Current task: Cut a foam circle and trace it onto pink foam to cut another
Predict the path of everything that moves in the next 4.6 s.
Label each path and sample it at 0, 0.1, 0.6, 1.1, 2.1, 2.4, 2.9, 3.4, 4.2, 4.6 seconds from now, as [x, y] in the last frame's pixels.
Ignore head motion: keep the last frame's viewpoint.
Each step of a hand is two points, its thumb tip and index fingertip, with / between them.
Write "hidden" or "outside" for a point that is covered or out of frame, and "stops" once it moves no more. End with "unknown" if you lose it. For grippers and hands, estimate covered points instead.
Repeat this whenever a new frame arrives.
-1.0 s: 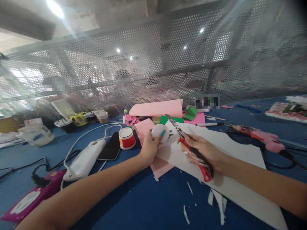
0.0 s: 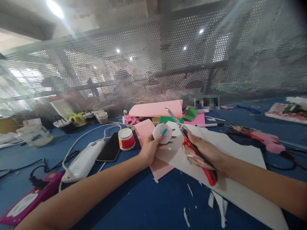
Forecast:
white foam circle: [162, 134] [163, 133] [157, 130] [160, 132] [167, 134] [167, 134] [168, 136] [166, 135] [166, 136] [168, 137]
left hand: [165, 134]/[164, 129] [164, 133]/[164, 129] [154, 125]/[164, 127] [170, 141]/[158, 124] [172, 146]/[163, 124] [173, 146]/[162, 123] [172, 144]/[167, 126] [168, 138]/[167, 132] [169, 140]/[166, 136] [172, 143]/[167, 139]
right hand: [187, 130]/[188, 149] [187, 130]/[188, 147] [183, 135]/[181, 140] [182, 139]/[182, 141] [181, 138]/[183, 142] [181, 138]/[180, 143] [181, 140]/[179, 147] [183, 138]/[181, 145] [181, 140]/[181, 150] [181, 140]/[181, 149]

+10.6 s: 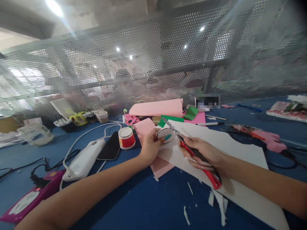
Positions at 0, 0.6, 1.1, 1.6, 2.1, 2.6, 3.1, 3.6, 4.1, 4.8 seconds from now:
left hand: [168, 139]/[165, 133] [168, 143]/[168, 136] [166, 140]/[166, 135] [168, 142]/[169, 138] [166, 141]/[167, 136] [169, 143]/[171, 137] [168, 141]/[169, 136] [165, 139]/[167, 133] [168, 140]/[168, 134] [167, 139]/[166, 132]

